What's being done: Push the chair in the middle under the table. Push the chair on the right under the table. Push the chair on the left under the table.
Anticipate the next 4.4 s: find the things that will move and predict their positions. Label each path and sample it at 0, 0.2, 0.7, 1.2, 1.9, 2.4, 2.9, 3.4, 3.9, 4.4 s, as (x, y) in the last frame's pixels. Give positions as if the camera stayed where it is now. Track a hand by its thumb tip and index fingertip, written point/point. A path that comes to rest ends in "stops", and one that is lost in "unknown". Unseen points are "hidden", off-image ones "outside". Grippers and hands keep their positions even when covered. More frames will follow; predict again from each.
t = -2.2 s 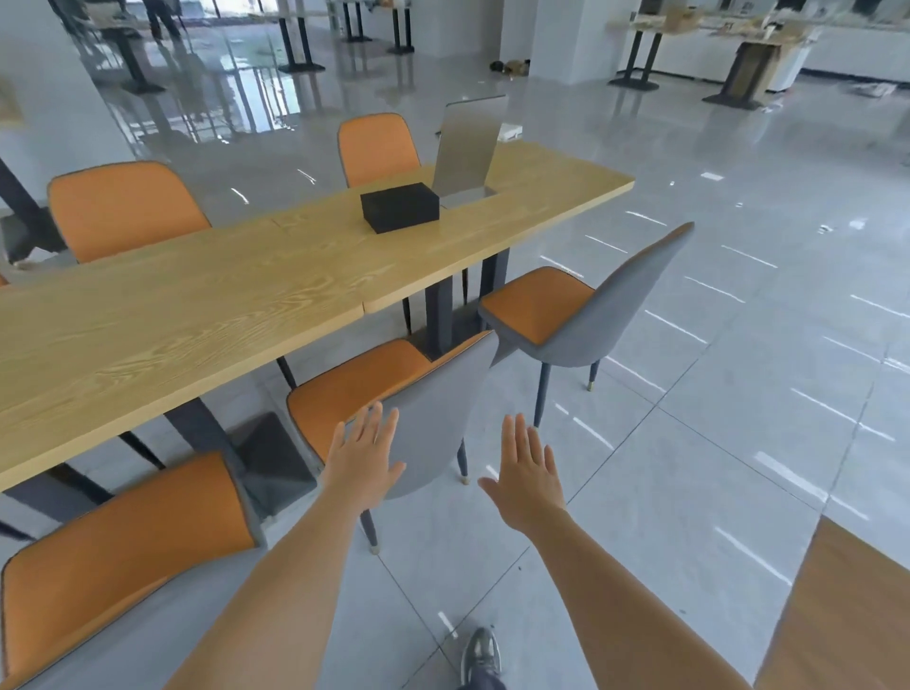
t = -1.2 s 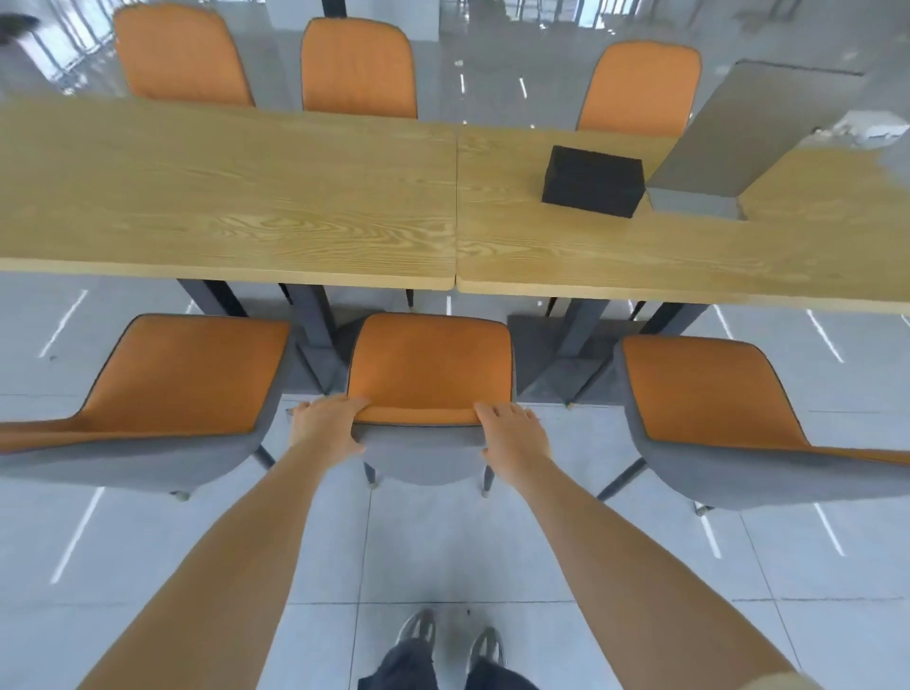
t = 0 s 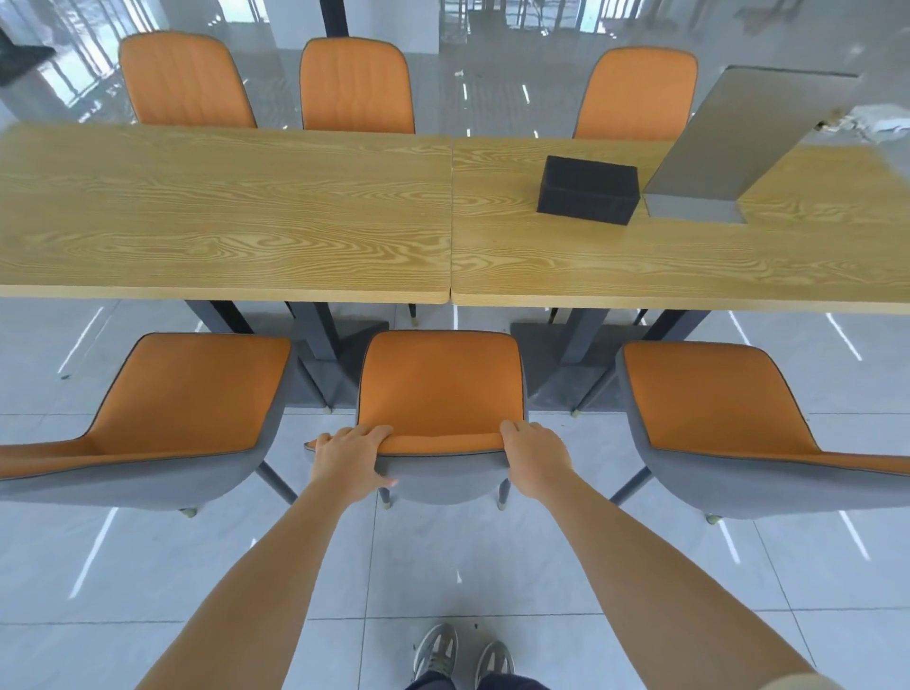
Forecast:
orange and grey chair: (441, 413) (442, 412) (416, 412) stops
orange and grey chair: (732, 427) (732, 427) (732, 427) (732, 427) (753, 426) (754, 427) (741, 429) (729, 426) (740, 426) outside
left hand: (398, 472)/(392, 420) (442, 463)/(428, 400) (592, 423)/(590, 372) (834, 501)/(827, 416) (869, 489)/(856, 451) (857, 486)/(841, 472) (845, 488)/(824, 470) (815, 477)/(796, 461) outside/(853, 443) outside
right hand: (523, 451)/(507, 442) (523, 456)/(518, 420) (659, 460)/(711, 410) outside outside outside outside outside outside outside

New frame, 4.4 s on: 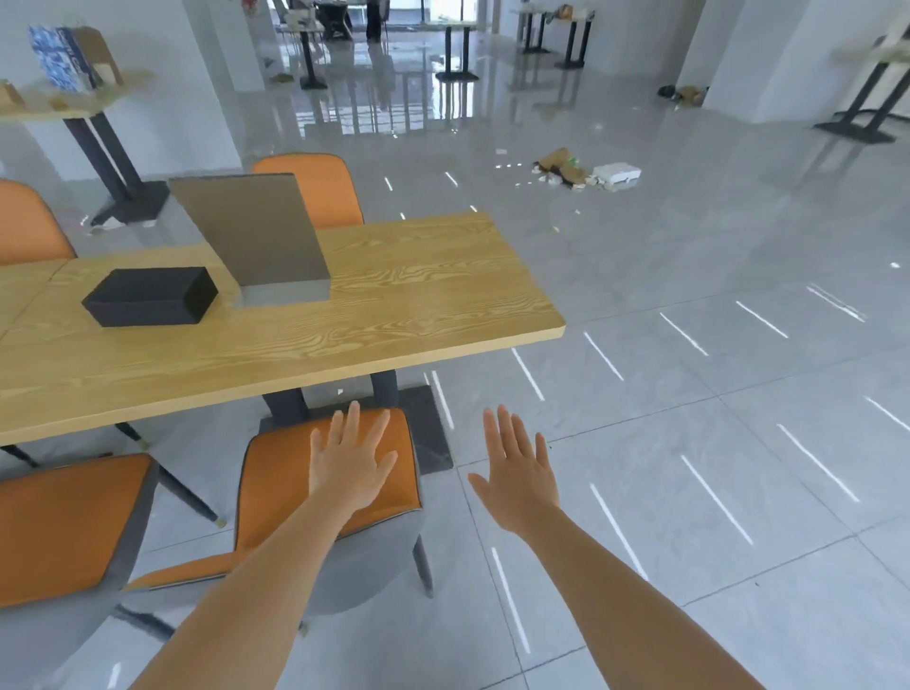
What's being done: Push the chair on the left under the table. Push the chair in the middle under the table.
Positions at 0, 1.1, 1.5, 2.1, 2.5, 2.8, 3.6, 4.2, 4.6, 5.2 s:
left hand: (396, 444)/(386, 403) (552, 220)/(539, 199) (545, 183)/(528, 167) (475, 157)/(460, 141) (422, 149)/(404, 141) (380, 138)/(363, 134) (298, 165)/(290, 167) (306, 162)/(312, 165) (273, 161)/(273, 163) (111, 156)/(98, 159)
right hand: (471, 461)/(492, 401) (577, 223)/(593, 194) (578, 178)/(583, 149) (500, 144)/(492, 126) (440, 134)/(427, 119) (388, 126)/(373, 113) (277, 151)/(254, 137) (284, 158)/(270, 162) (255, 153)/(234, 148) (97, 139)/(65, 133)

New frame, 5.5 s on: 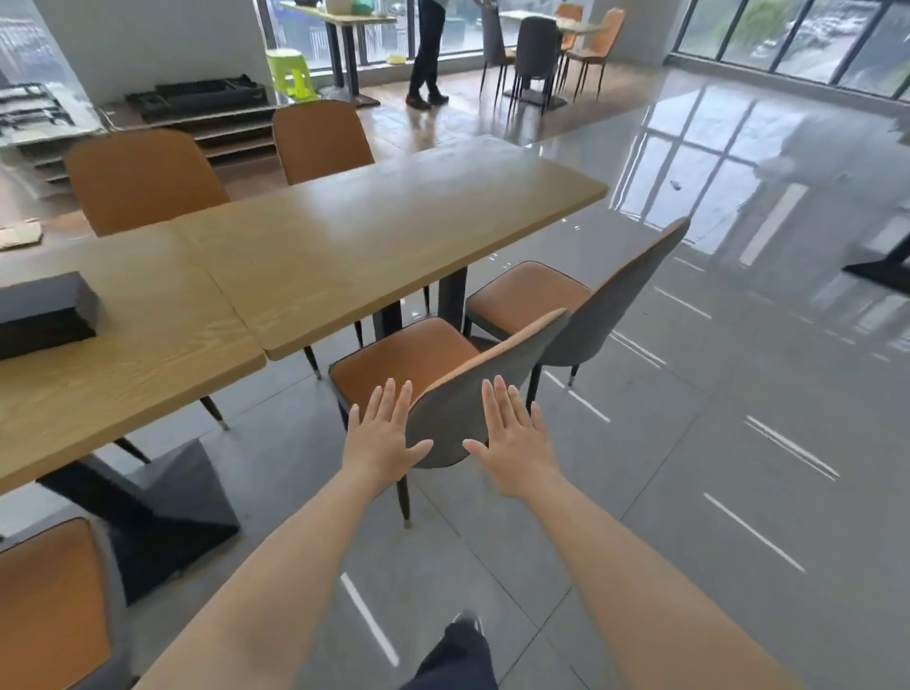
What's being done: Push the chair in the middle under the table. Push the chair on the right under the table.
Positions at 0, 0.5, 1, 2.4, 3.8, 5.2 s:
orange and grey chair: (434, 384) (440, 374) (440, 385) (315, 467) (329, 461) (329, 461)
left hand: (431, 432)/(405, 377) (468, 392)/(459, 350) (466, 392)/(464, 391) (284, 525)/(288, 498) (611, 279)/(565, 261) (651, 261)/(643, 257)
right hand: (465, 433)/(488, 377) (539, 352)/(537, 305) (553, 341)/(536, 336) (400, 425)/(380, 427) (608, 299)/(627, 240) (685, 236)/(664, 224)

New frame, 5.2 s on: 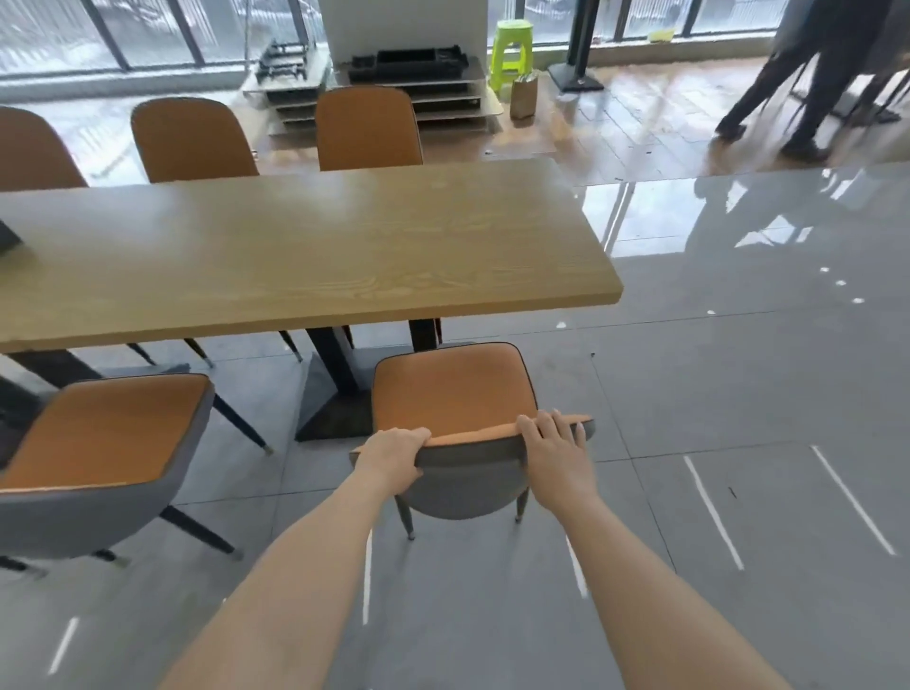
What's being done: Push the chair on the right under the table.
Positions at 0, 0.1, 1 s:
orange and grey chair: (458, 427) (458, 429) (401, 448)
left hand: (419, 463)/(422, 450) (417, 462)/(419, 453) (281, 489)/(292, 485)
right hand: (536, 452)/(520, 411) (544, 449)/(528, 417) (433, 474)/(418, 464)

